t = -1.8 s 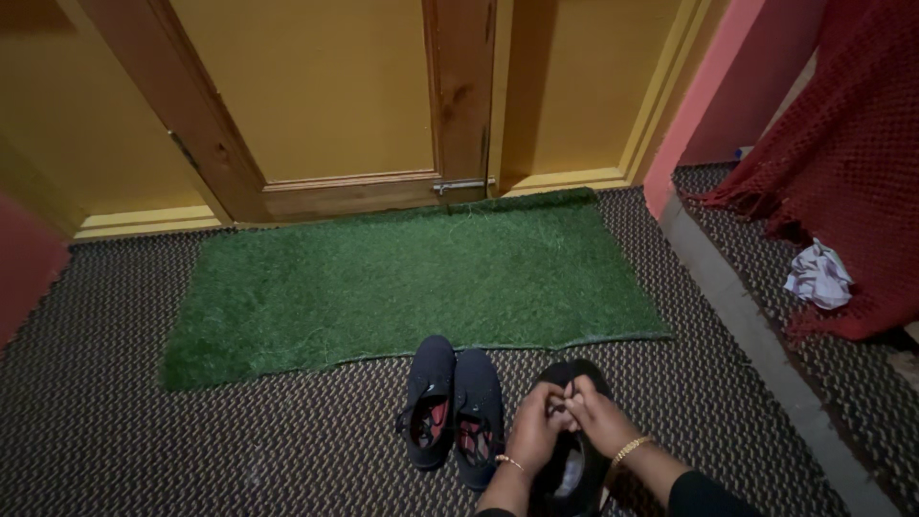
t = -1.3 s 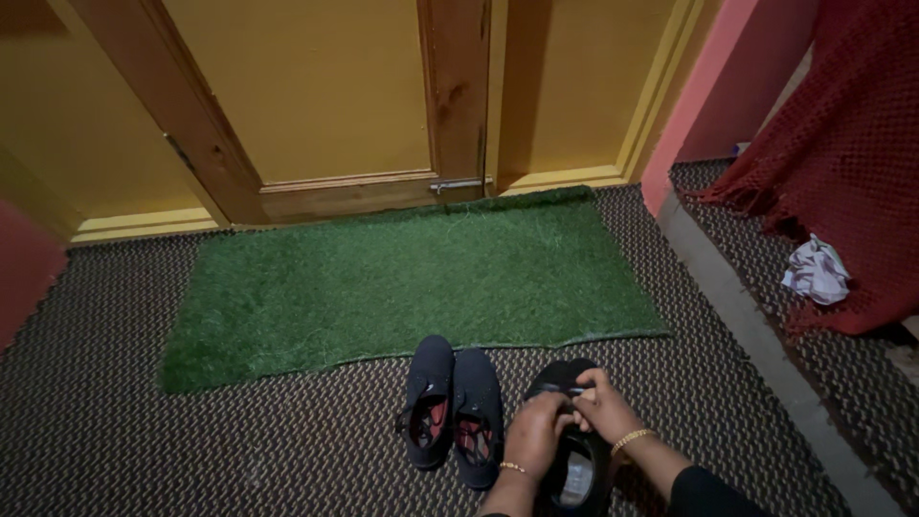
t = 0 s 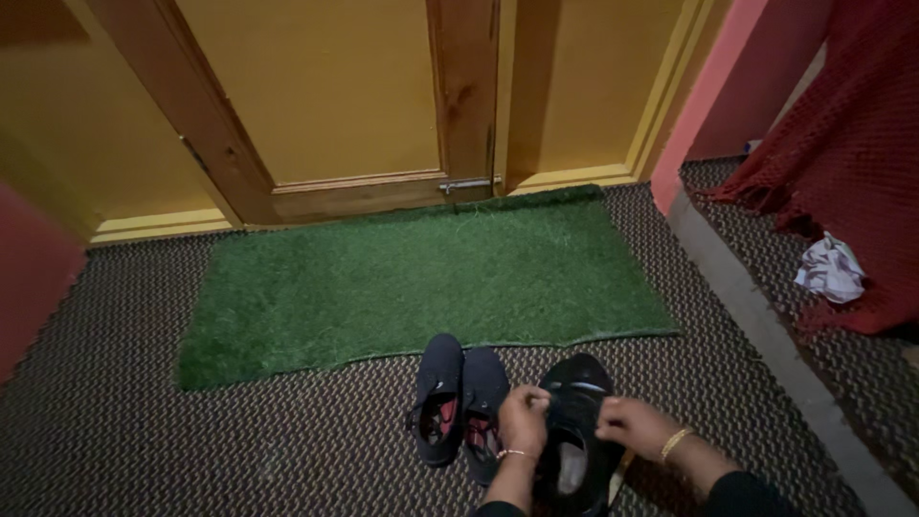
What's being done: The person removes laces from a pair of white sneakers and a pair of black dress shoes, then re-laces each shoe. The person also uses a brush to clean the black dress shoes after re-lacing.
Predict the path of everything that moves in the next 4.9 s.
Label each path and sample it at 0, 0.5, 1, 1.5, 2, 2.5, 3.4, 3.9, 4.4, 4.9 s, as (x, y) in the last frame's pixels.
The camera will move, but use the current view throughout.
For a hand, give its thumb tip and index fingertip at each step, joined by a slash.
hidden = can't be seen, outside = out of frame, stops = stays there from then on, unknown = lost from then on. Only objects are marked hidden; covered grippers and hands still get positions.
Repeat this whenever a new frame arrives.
black leather dress shoe: (574, 428) (573, 428) (571, 429) (572, 432) (572, 433) (576, 433) (571, 428) (569, 429) (572, 423) (563, 405)
left hand: (544, 401)/(542, 396) (528, 411)/(523, 408) (546, 385)/(535, 391) (563, 391)/(565, 379) (566, 416)/(563, 408) (555, 411)/(564, 405) (562, 410)/(566, 415) (542, 402)/(544, 404) (551, 398)/(585, 428) (545, 398)/(569, 405)
right hand: (595, 436)/(602, 435) (608, 434)/(619, 439) (584, 387)/(575, 400) (572, 398)/(565, 403) (574, 394)/(580, 385) (570, 422)/(569, 380) (565, 423)/(573, 417) (585, 439)/(589, 436) (580, 441)/(587, 443) (595, 466)/(620, 464)

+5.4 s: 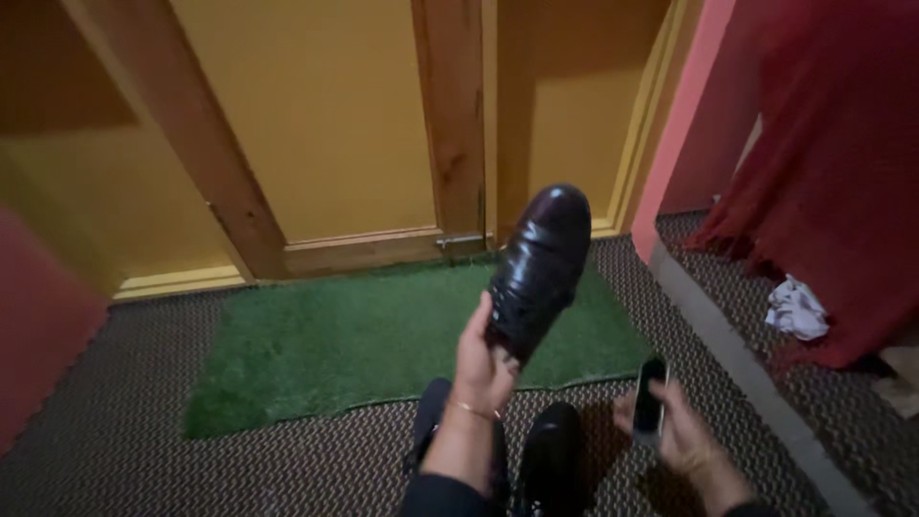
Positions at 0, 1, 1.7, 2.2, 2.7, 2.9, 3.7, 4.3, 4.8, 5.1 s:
black leather dress shoe: (537, 276) (476, 301) (449, 305) (454, 323) (464, 319) (454, 328) (451, 342) (470, 306) (467, 321) (471, 308)
wooden shoe brush: (649, 401) (538, 260) (472, 292) (510, 263) (423, 348) (471, 305) (463, 307) (392, 395) (529, 249) (428, 353)
left hand: (489, 294)/(520, 287) (454, 330)/(474, 316) (470, 342)/(485, 347) (488, 365)/(489, 358) (506, 361)/(503, 373) (503, 360)/(503, 374) (496, 356)/(490, 311) (479, 367)/(479, 338) (515, 369)/(516, 346) (519, 366)/(521, 350)
right hand: (659, 375)/(642, 378) (540, 287)/(535, 240) (511, 320)/(488, 276) (515, 296)/(483, 265) (478, 357)/(451, 333) (502, 327)/(472, 302) (487, 324)/(446, 291) (444, 387)/(405, 382) (524, 283)/(484, 262) (485, 354)/(449, 339)

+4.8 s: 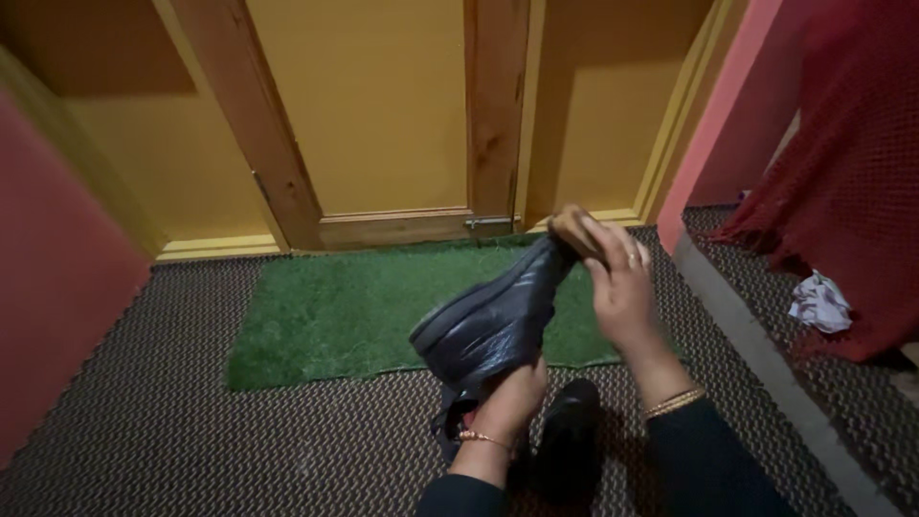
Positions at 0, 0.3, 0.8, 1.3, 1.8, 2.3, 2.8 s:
black leather dress shoe: (491, 316) (496, 304) (508, 311) (507, 322) (510, 311) (518, 305) (510, 311)
wooden shoe brush: (579, 234) (481, 325) (590, 255) (594, 256) (541, 295) (504, 317) (583, 260)
left hand: (536, 363)/(537, 343) (540, 361)/(541, 346) (543, 365)/(545, 349) (544, 373)/(540, 347) (523, 350)/(530, 356) (500, 356)/(508, 346) (505, 357)/(507, 366)
right hand: (563, 272)/(529, 250) (522, 336)/(493, 318) (593, 291)/(567, 255) (572, 282)/(561, 241) (557, 317)/(550, 282) (533, 349)/(515, 311) (599, 283)/(572, 259)

